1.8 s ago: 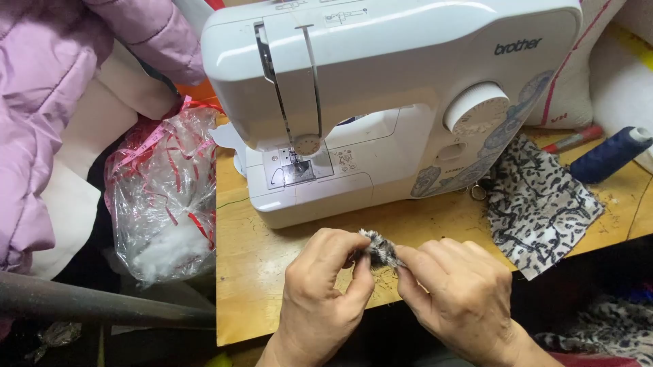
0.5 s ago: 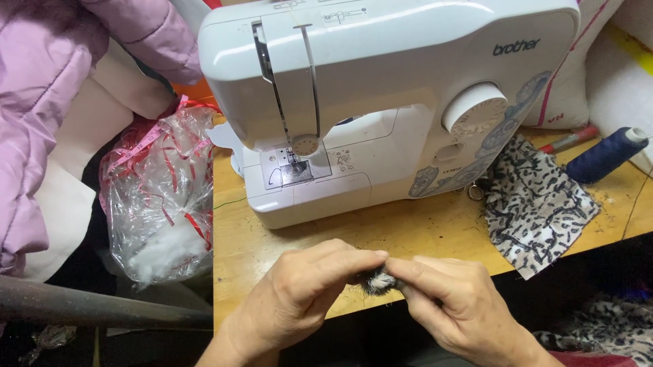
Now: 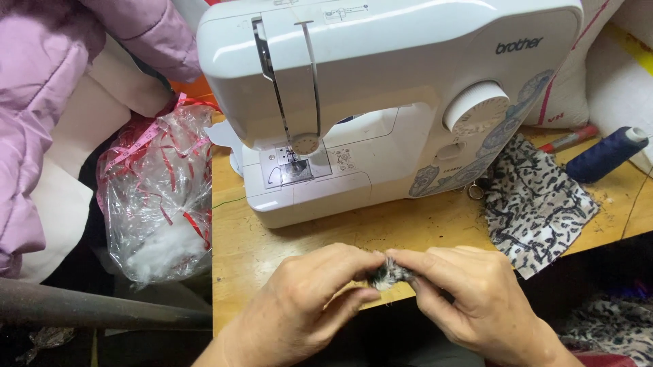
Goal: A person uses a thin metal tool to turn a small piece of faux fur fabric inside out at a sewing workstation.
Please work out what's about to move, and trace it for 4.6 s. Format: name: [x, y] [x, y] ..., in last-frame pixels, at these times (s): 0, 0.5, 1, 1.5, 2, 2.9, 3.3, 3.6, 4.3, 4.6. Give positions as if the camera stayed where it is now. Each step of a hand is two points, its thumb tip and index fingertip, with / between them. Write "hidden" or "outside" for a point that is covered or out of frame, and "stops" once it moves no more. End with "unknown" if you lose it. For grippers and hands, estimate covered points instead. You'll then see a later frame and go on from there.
small spotted faux fur piece: [388, 275] [378, 274] [383, 261] [372, 252] [368, 243] [375, 239] [377, 240] [369, 233] [377, 233] [375, 234]
thin black metal tweezers: hidden hidden hidden hidden [398, 278] [397, 282] [397, 284] [392, 274] [389, 272] [383, 278]
left hand: [376, 292]/[381, 262] [376, 276]/[376, 257] [381, 267]/[383, 269] [371, 261]/[369, 256] [366, 252]/[363, 249] [368, 250]/[369, 244] [375, 253]/[379, 236] [372, 243]/[361, 246] [371, 239]/[377, 237] [375, 240]/[369, 258]
right hand: [413, 276]/[391, 255] [398, 290]/[389, 266] [407, 289]/[396, 255] [400, 289]/[385, 247] [400, 285]/[381, 273] [403, 292]/[391, 311] [402, 293]/[390, 312] [398, 281]/[391, 301] [389, 277]/[376, 290] [387, 284]/[384, 305]

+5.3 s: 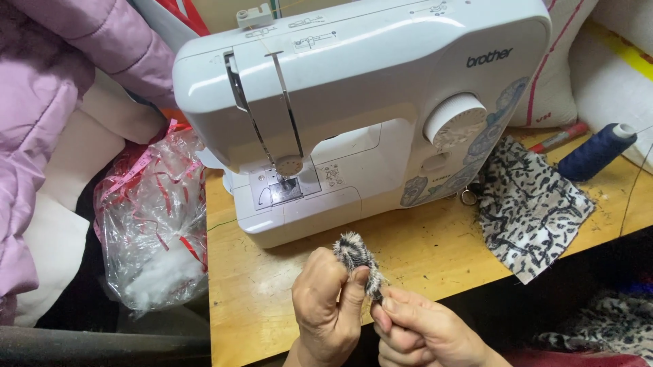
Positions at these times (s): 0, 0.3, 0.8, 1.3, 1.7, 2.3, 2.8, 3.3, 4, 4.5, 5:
small spotted faux fur piece: [359, 262] [364, 251] [366, 249] [362, 245] [359, 246] [331, 241] [359, 254] [369, 257] [380, 276] [379, 302] [374, 296]
thin black metal tweezers: [381, 302] [397, 282] [382, 295] [389, 279] [384, 281] [398, 260] [398, 248] [401, 230] [419, 250] [424, 278] [418, 305]
left hand: [361, 272]/[343, 299] [363, 260]/[351, 265] [361, 259]/[363, 271] [363, 254]/[370, 259] [363, 254]/[365, 268] [327, 241]/[323, 251] [364, 260]/[355, 257] [372, 265]/[360, 261] [374, 290]/[354, 261] [374, 304]/[367, 290] [376, 293]/[370, 278]
right hand: [382, 302]/[386, 323] [401, 293]/[404, 310] [388, 299]/[387, 325] [390, 283]/[381, 274] [383, 285]/[391, 308] [409, 266]/[402, 262] [372, 281]/[387, 272] [375, 264]/[377, 250] [382, 289]/[378, 266] [387, 309]/[394, 305] [381, 313]/[387, 308]

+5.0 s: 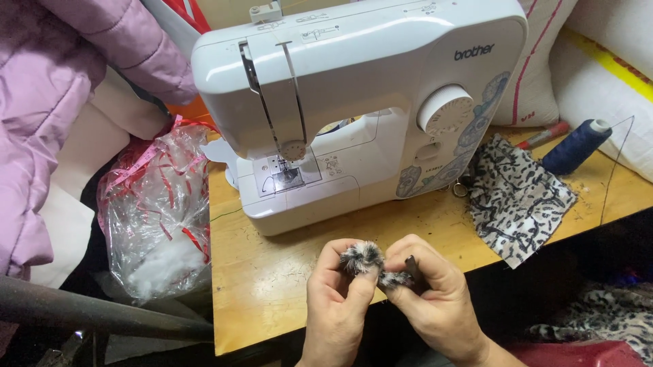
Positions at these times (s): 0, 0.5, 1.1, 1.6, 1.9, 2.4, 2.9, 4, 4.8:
small spotted faux fur piece: [373, 266] [362, 259] [353, 256] [332, 235] [331, 239] [341, 233] [334, 230] [348, 245] [358, 246]
thin black metal tweezers: [414, 271] [405, 266] [395, 259] [382, 260] [390, 256] [391, 259] [385, 258] [383, 259] [415, 238]
left hand: [376, 263]/[370, 251] [360, 256]/[363, 240] [352, 246]/[355, 245] [327, 232]/[330, 221] [345, 247]/[345, 222] [356, 248]/[345, 237] [338, 239]/[333, 230] [364, 253]/[356, 251] [367, 259]/[375, 242]
right hand: [380, 281]/[386, 274] [369, 282]/[371, 278] [358, 277]/[368, 274] [393, 269]/[379, 260] [397, 266]/[384, 253] [399, 268]/[389, 258] [398, 268]/[386, 266] [389, 266]/[376, 278] [391, 257]/[395, 251]

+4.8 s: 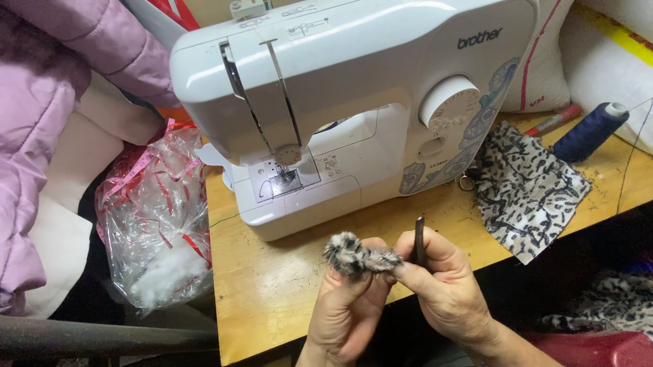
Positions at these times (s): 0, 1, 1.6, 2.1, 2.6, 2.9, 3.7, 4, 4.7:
small spotted faux fur piece: [359, 256] [378, 275] [370, 247] [368, 245] [372, 248] [380, 253] [381, 263] [380, 269] [390, 269]
thin black metal tweezers: [420, 245] [411, 237] [418, 228] [401, 231] [405, 230] [406, 221] [409, 240] [413, 231] [411, 223]
left hand: [369, 273]/[377, 251] [374, 276]/[381, 286] [378, 264]/[373, 269] [368, 259]/[369, 263] [366, 250]/[367, 255] [371, 252]/[383, 249] [383, 261]/[383, 257] [374, 253]/[369, 259] [367, 254]/[374, 256]
right hand: [395, 266]/[399, 259] [397, 259]/[402, 268] [398, 251]/[397, 258] [385, 260]/[385, 248] [385, 260]/[380, 248] [393, 260]/[399, 257] [394, 264]/[394, 261] [392, 251]/[395, 246] [393, 250]/[394, 249]

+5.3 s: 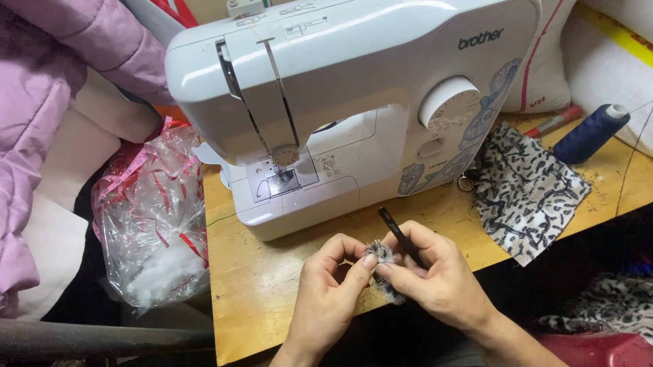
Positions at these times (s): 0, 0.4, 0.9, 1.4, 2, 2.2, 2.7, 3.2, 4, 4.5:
small spotted faux fur piece: [386, 270] [397, 276] [377, 272] [370, 261] [374, 265] [368, 276] [365, 254] [368, 277] [375, 242] [372, 232]
thin black metal tweezers: [401, 238] [400, 225] [391, 229] [399, 255] [403, 252] [398, 265] [395, 266] [403, 262] [397, 262] [392, 265]
left hand: [373, 255]/[372, 265] [372, 256]/[374, 269] [359, 249]/[356, 264] [351, 249]/[352, 260] [343, 265]/[367, 237] [350, 260]/[363, 254] [339, 262]/[350, 249] [367, 266]/[365, 252] [362, 249]/[361, 242] [363, 250]/[364, 255]
right hand: [377, 267]/[384, 257] [388, 250]/[384, 257] [403, 246]/[385, 225] [409, 259]/[403, 249] [410, 255]/[396, 254] [402, 273]/[385, 264] [394, 272]/[378, 270] [417, 270]/[404, 259] [392, 272]/[384, 257] [383, 266]/[358, 260]

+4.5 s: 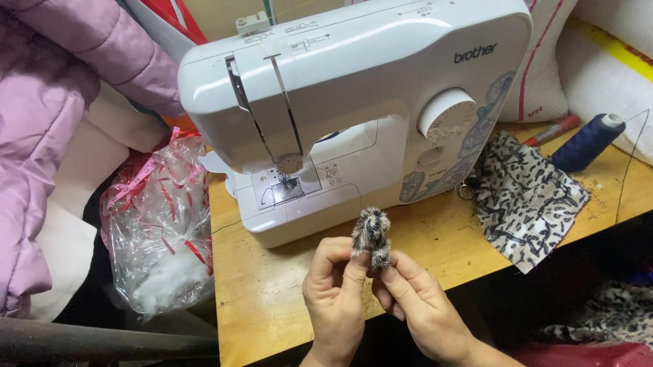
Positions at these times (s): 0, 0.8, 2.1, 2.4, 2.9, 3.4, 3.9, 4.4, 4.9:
small spotted faux fur piece: [372, 236] [353, 236] [354, 246] [354, 247] [368, 256] stops
thin black metal tweezers: [393, 270] [384, 275] [383, 283] [394, 272] [391, 289] [391, 288] [401, 263] [397, 280] [393, 296]
left hand: [364, 254]/[365, 259] [341, 237]/[343, 232] [351, 256]/[341, 259] [352, 246]/[353, 247] [368, 259]/[365, 271] [370, 266]/[369, 276] [382, 276]/[373, 260] [365, 266]/[353, 295] [357, 264]/[359, 260]
right hand: [384, 270]/[359, 264] [389, 284]/[369, 286] [388, 295]/[374, 305] [398, 282]/[396, 296] [391, 296]/[379, 309] [392, 294]/[380, 309] [403, 269]/[390, 259] [389, 302]/[387, 325] [398, 304]/[386, 324]

